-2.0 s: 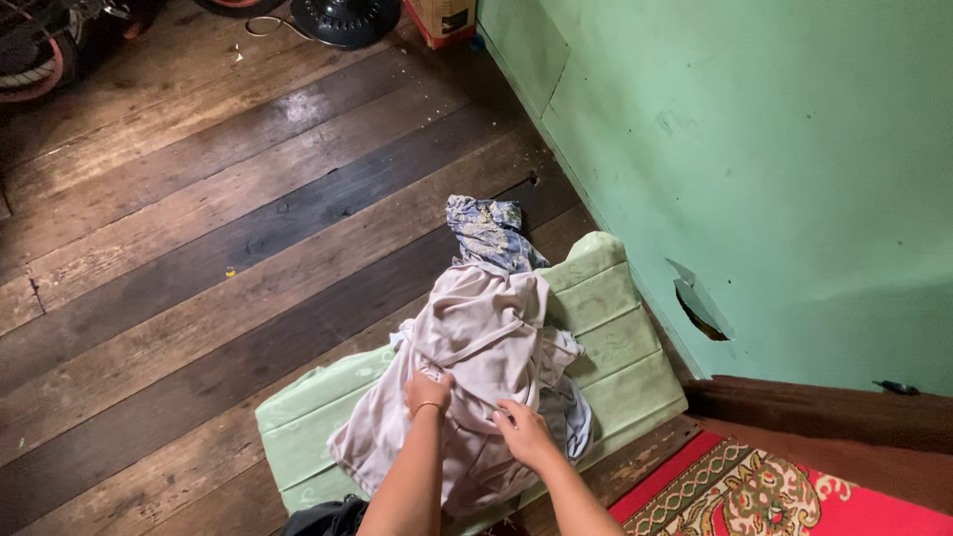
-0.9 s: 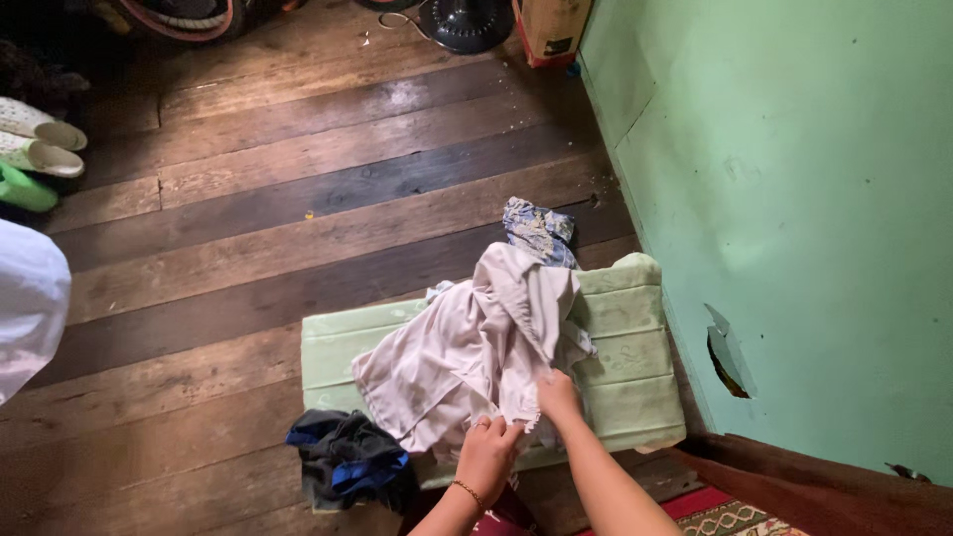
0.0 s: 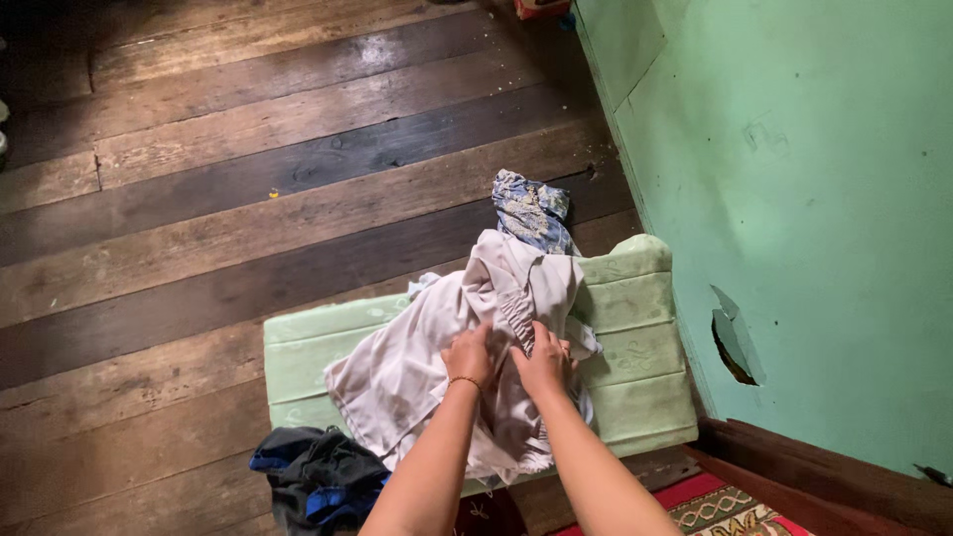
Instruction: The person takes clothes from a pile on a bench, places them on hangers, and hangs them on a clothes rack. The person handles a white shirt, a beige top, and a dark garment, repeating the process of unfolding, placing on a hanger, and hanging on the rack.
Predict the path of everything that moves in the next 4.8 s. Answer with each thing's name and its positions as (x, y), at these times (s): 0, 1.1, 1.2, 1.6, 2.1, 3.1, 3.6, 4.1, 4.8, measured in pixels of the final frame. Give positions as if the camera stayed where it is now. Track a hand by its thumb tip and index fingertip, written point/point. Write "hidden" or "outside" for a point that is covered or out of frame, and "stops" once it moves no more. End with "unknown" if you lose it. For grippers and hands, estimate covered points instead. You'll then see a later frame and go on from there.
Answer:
pale beige garment with elastic band: (469, 350) (456, 366) (454, 372) (449, 416) (430, 458) (455, 430) (448, 442) (446, 461) (449, 471)
left hand: (488, 350)/(486, 326) (431, 377)/(426, 366) (429, 380)/(425, 373) (404, 410)/(414, 407) (302, 383)/(323, 371) (409, 438)/(425, 421) (438, 443)/(443, 443) (384, 435)/(366, 418) (414, 440)/(432, 438)
right hand: (515, 351)/(534, 324) (490, 382)/(496, 381) (493, 386)/(496, 383) (538, 381)/(535, 377) (577, 368)/(560, 360) (555, 342)/(545, 335) (476, 465)/(469, 451) (522, 416)/(506, 423) (497, 441)/(499, 421)

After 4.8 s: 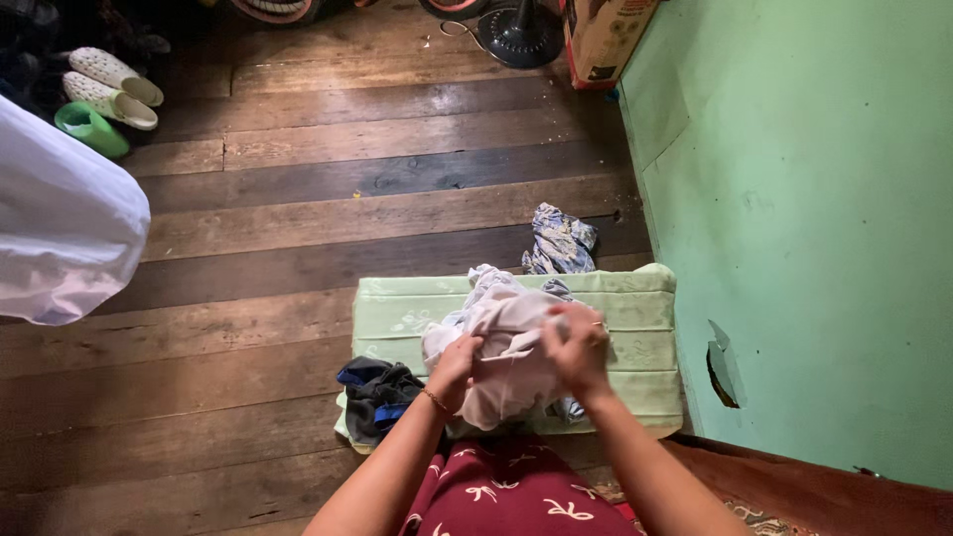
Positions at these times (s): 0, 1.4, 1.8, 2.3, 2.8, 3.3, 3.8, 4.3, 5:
pale beige garment with elastic band: (503, 354) (499, 348) (494, 337) (496, 344) (502, 347) (511, 345) (499, 348) stops
left hand: (476, 340)/(488, 342) (478, 310)/(489, 338) (470, 321)/(482, 324) (482, 338)/(489, 345) (462, 317)/(447, 311) (475, 324)/(489, 322) (467, 307)/(495, 296) (447, 304)/(454, 310) (465, 307)/(482, 304)
right hand: (545, 323)/(548, 312) (512, 338)/(514, 330) (525, 351)/(522, 349) (514, 334)/(519, 329) (564, 295)/(553, 300) (586, 301)/(574, 298) (523, 339)/(520, 322) (569, 296)/(555, 294) (549, 337)/(539, 325)

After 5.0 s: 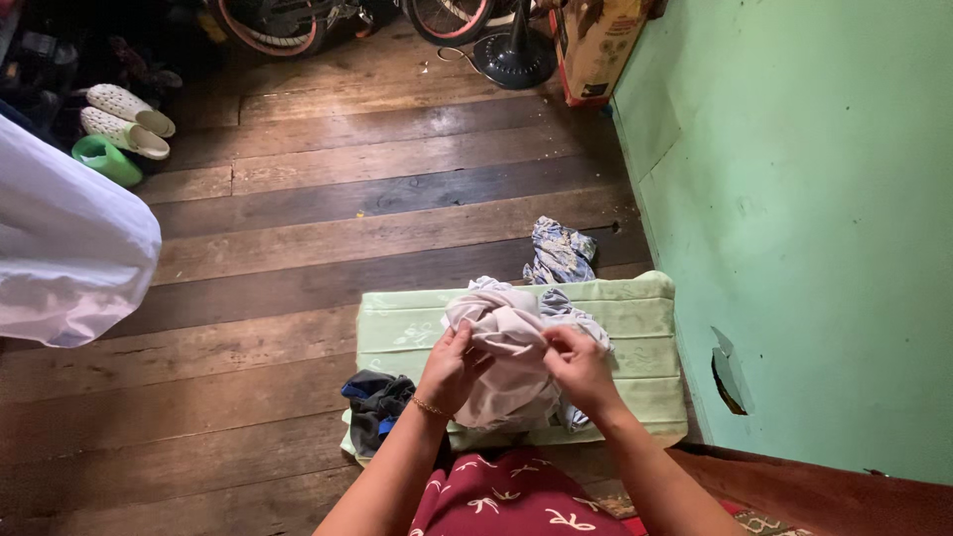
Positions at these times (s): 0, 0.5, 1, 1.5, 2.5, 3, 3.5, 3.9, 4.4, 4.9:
pale beige garment with elastic band: (503, 354) (499, 359) (513, 363) (514, 362) (516, 362) (504, 355) (505, 353) (497, 358) (474, 370) (472, 370)
left hand: (467, 323)/(483, 319) (479, 341)/(492, 332) (476, 340)/(468, 317) (479, 331)/(496, 316) (487, 333)/(479, 321) (482, 311)/(501, 306) (469, 313)/(456, 295) (452, 311)/(471, 306) (432, 385)/(427, 395) (476, 402)/(463, 374)
right hand: (549, 348)/(540, 337) (517, 336)/(520, 333) (559, 316)/(549, 310) (578, 322)/(566, 311) (559, 304)/(553, 305) (537, 318)/(544, 305) (574, 299)/(564, 296) (538, 288)/(522, 290) (532, 347)/(529, 345) (499, 379)/(504, 365)

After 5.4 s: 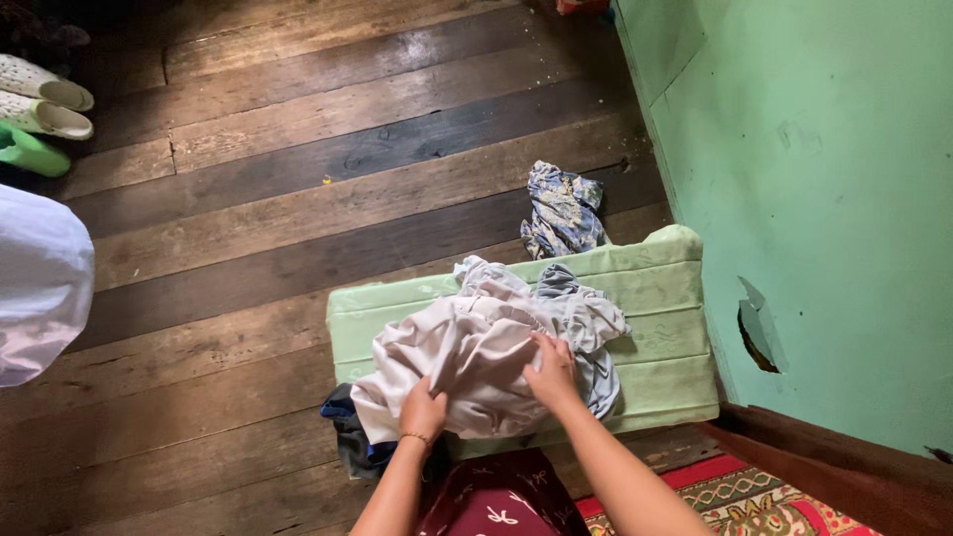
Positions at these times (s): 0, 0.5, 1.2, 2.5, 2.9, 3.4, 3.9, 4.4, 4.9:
pale beige garment with elastic band: (462, 365) (461, 364) (465, 363) (480, 358) (478, 364) (473, 370) (474, 381) (475, 365) (480, 358)
left hand: (440, 394)/(436, 382) (397, 358)/(388, 350) (491, 426)/(489, 406) (437, 346)/(443, 325) (457, 355)/(454, 320) (462, 350)/(452, 317) (479, 332)/(487, 332) (458, 313)/(470, 315) (488, 304)/(470, 292)
right hand: (526, 369)/(530, 338) (532, 380)/(548, 357) (561, 357)/(567, 360) (561, 333)/(558, 331) (553, 332)/(546, 320) (514, 323)/(509, 315) (507, 321)/(504, 311) (521, 343)/(518, 329) (536, 282)/(536, 284)

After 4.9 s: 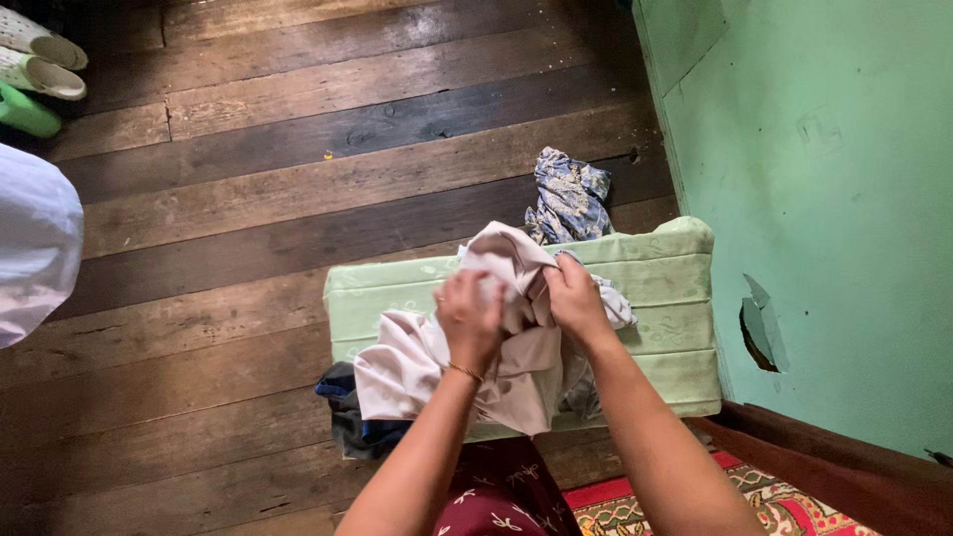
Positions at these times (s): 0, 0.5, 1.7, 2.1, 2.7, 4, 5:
pale beige garment with elastic band: (488, 339) (485, 334) (470, 347) (467, 345) (467, 341) (473, 341) (486, 345)
left hand: (500, 285)/(481, 273) (475, 306)/(480, 295) (421, 287)/(420, 284) (476, 314)/(483, 296) (425, 281)/(449, 274) (431, 266)/(453, 254) (463, 293)/(476, 287)
right hand: (549, 265)/(549, 268) (545, 245)/(534, 251) (535, 272)/(527, 284) (509, 287)/(506, 281) (530, 321)/(521, 312) (522, 294)/(519, 289) (543, 273)/(539, 261)

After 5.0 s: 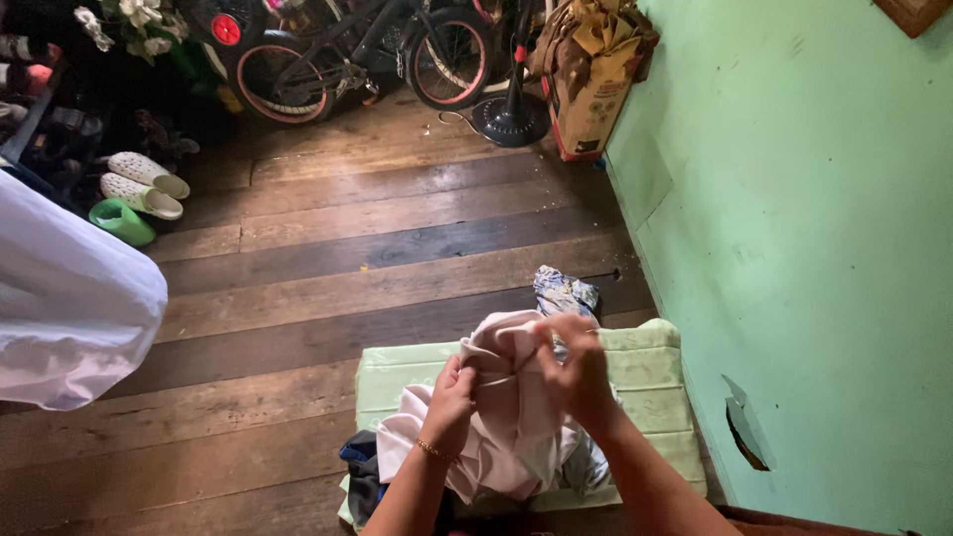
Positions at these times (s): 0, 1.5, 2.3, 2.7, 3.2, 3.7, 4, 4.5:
pale beige garment with elastic band: (494, 409) (486, 414) (490, 415) (488, 408) (481, 406) stops
left hand: (474, 366)/(486, 361) (470, 348)/(484, 349) (493, 393)/(490, 366) (459, 332)/(469, 345) (446, 374)/(445, 374) (511, 425)/(499, 417) (529, 425)/(522, 416) (515, 399)/(512, 389)
right hand: (543, 341)/(540, 331) (521, 393)/(525, 379) (550, 350)/(540, 349) (550, 361)/(543, 362) (506, 426)/(504, 409) (563, 373)/(552, 366) (571, 372)/(563, 364) (567, 369)/(566, 368)

